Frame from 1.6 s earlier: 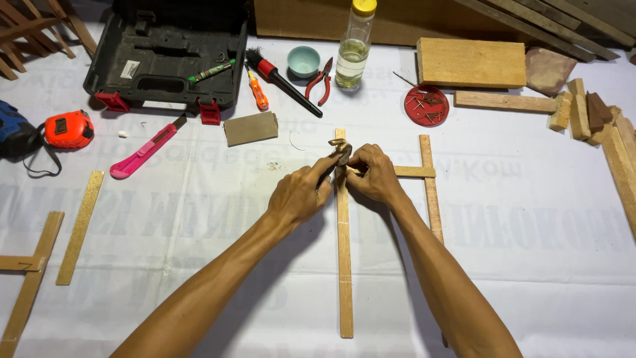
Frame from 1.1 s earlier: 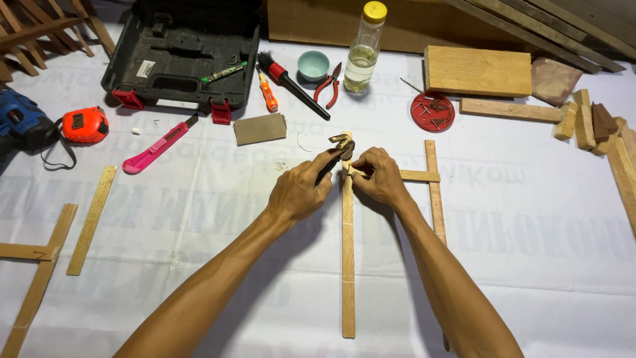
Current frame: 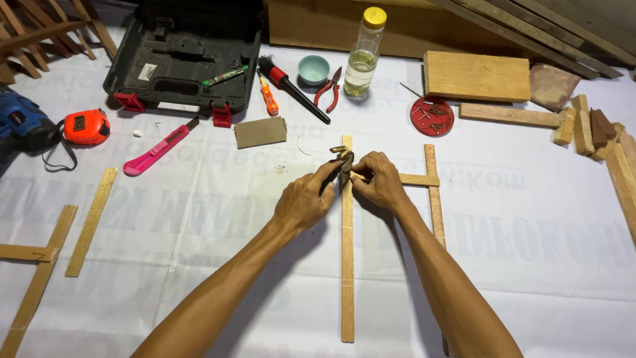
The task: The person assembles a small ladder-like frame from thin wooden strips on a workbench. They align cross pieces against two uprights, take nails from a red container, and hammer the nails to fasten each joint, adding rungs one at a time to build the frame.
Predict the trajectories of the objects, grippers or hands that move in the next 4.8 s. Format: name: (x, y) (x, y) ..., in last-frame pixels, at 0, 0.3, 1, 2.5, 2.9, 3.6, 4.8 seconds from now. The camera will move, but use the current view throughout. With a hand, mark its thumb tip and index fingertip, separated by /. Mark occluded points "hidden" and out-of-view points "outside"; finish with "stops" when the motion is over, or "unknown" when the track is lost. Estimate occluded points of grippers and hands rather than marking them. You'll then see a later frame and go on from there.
claw hammer with dark handle: (336, 168) (335, 162) (335, 163) (317, 190) (317, 192) (331, 186) (331, 186)
left hand: (329, 188)/(338, 159) (328, 181)/(336, 150) (335, 182)/(338, 154) (310, 206)/(313, 183) (317, 209)/(314, 188) (423, 157)/(419, 147) (448, 100)/(450, 93)
right hand: (356, 178)/(357, 172) (357, 178)/(357, 173) (356, 178)/(357, 173) (358, 176)/(356, 168) (364, 185)/(363, 167) (469, 157)/(470, 147) (464, 100)/(466, 100)

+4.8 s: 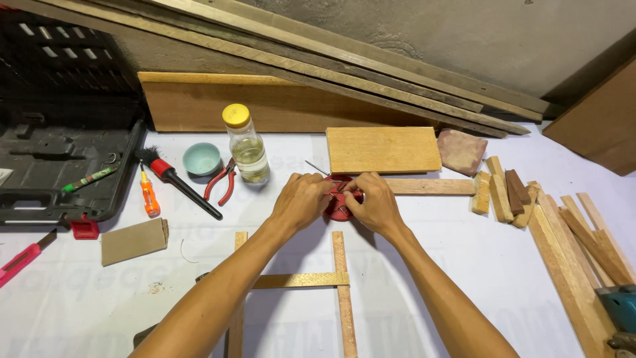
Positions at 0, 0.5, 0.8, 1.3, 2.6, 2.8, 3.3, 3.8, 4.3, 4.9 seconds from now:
small metal nail: (338, 194) (336, 212) (307, 242) (330, 305) (342, 264) (338, 267) (336, 267) (341, 266) (342, 267) (334, 269)
left hand: (328, 197)/(331, 187) (322, 238)/(325, 232) (282, 284)/(287, 280) outside/(313, 350) (332, 284)/(329, 275) (331, 284)/(329, 279) (332, 283)/(329, 282) (348, 284)/(337, 283) (348, 287)/(338, 285) (324, 314)/(320, 299)
right hand: (347, 194)/(350, 193) (338, 223)/(335, 224) (301, 266)/(297, 261) (320, 346)/(320, 338) (352, 280)/(350, 278) (348, 280)/(344, 276) (346, 284)/(345, 281) (346, 287)/(344, 286) (347, 289)/(345, 289) (352, 303)/(344, 287)

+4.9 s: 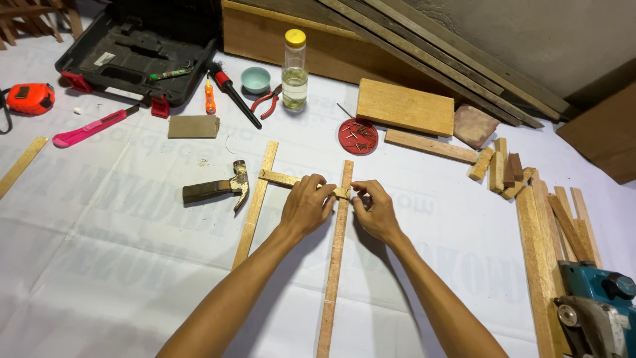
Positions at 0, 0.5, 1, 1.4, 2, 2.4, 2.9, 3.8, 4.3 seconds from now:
claw hammer with dark handle: (222, 187) (222, 187) (211, 182) (213, 180) (276, 180) (322, 181) (322, 179) (334, 180) (337, 180)
left hand: (333, 200)/(332, 190) (234, 202)/(228, 174) (204, 196)/(193, 170) (201, 193)/(191, 175) (261, 190)/(256, 177) (317, 196)/(312, 181) (323, 190)/(316, 185) (328, 198)/(338, 173) (331, 198)/(339, 173)
right hand: (356, 198)/(353, 186) (253, 203)/(241, 177) (214, 215)/(212, 156) (214, 210)/(210, 158) (280, 217)/(274, 159) (347, 213)/(353, 158) (346, 192)/(347, 188) (340, 193)/(341, 191) (341, 193)/(343, 193)

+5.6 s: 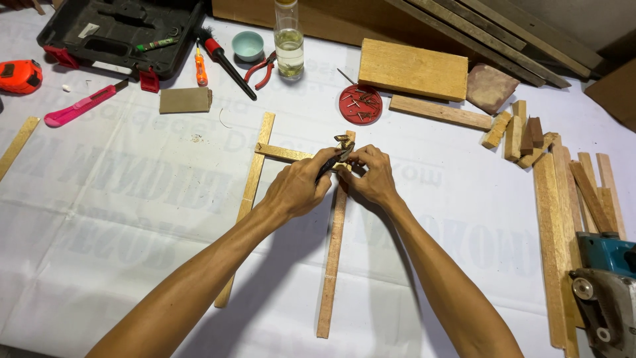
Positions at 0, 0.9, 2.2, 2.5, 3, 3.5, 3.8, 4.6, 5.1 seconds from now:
claw hammer with dark handle: (334, 158) (340, 163) (338, 164) (338, 148) (336, 166) (335, 150) (337, 166) (334, 167) (398, 205)
left hand: (325, 177)/(334, 151) (335, 181)/(343, 153) (331, 183)/(339, 151) (333, 168)/(334, 133) (326, 188)/(335, 157) (331, 170)/(334, 135) (328, 187)/(336, 156) (328, 189)/(332, 156) (395, 226)/(402, 202)
right hand: (338, 173)/(346, 161) (342, 172)/(344, 163) (342, 171)/(345, 164) (341, 169)/(344, 163) (340, 172)/(343, 163) (341, 170)/(344, 162) (341, 172)/(342, 163) (363, 164)/(360, 159) (424, 199)/(422, 190)

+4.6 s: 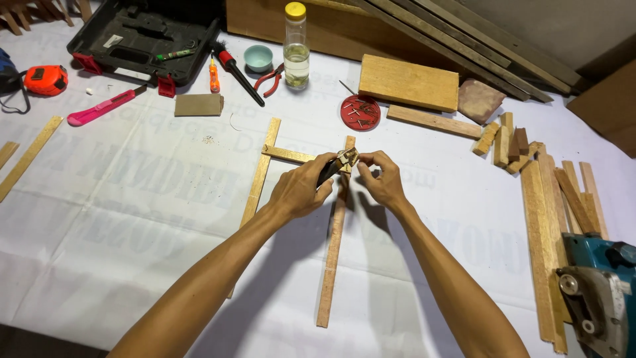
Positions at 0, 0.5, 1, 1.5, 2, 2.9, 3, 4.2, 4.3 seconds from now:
claw hammer with dark handle: (334, 167) (394, 204) (402, 216) (395, 217) (404, 219) stops
H-shaped wooden strip frame: (306, 159) (306, 159) (306, 159) (306, 159) (306, 159) (303, 164) (300, 163) (292, 163) (288, 163)
small metal nail: (348, 170) (348, 170) (348, 170) (348, 170) (348, 170) (342, 167) (339, 166) (324, 157) (319, 156)
left hand: (329, 184)/(333, 154) (391, 220)/(397, 197) (401, 227)/(408, 211) (390, 228)/(396, 207) (314, 208)/(315, 197) (260, 178)/(257, 150) (259, 179)/(254, 150) (276, 162)/(277, 162) (273, 162)/(273, 162)
right hand: (361, 164)/(358, 160) (417, 195)/(415, 187) (426, 213)/(428, 203) (408, 207)/(412, 198) (344, 193)/(348, 184) (330, 185)/(343, 172) (328, 184)/(342, 172) (321, 210)/(334, 205) (320, 209)/(333, 204)

